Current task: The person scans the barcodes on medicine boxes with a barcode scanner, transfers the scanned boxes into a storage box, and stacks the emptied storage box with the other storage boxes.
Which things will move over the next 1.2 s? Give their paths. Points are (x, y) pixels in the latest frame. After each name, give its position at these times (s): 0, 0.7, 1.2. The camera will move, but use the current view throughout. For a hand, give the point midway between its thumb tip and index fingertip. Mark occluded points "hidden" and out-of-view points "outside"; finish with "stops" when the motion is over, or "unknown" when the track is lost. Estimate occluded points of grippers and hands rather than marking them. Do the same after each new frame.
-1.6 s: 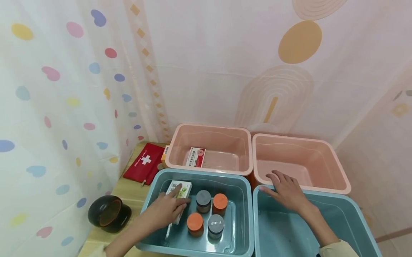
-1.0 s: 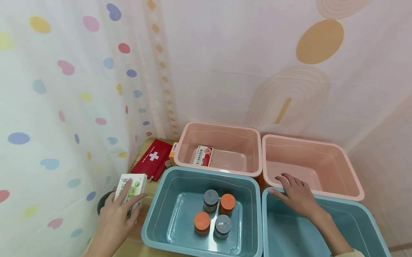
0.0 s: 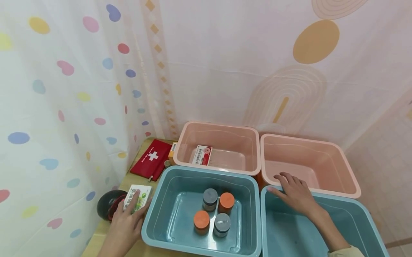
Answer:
green and white medicine box: (136, 202) (135, 186) (192, 144)
left hand: (141, 209) (140, 195) (194, 150)

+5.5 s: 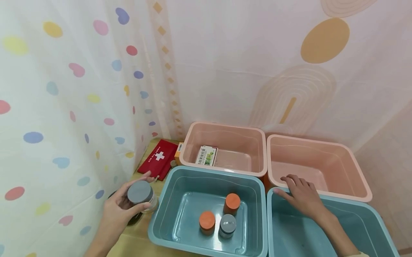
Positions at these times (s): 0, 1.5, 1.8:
gray-capped medicine bottle: (143, 196) (132, 208) (135, 202)
left hand: (142, 187) (129, 193) (133, 190)

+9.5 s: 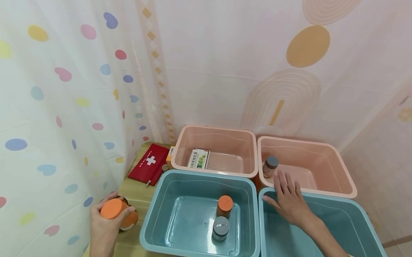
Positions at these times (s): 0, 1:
orange medicine bottle: (119, 213) (182, 141)
left hand: (118, 197) (170, 133)

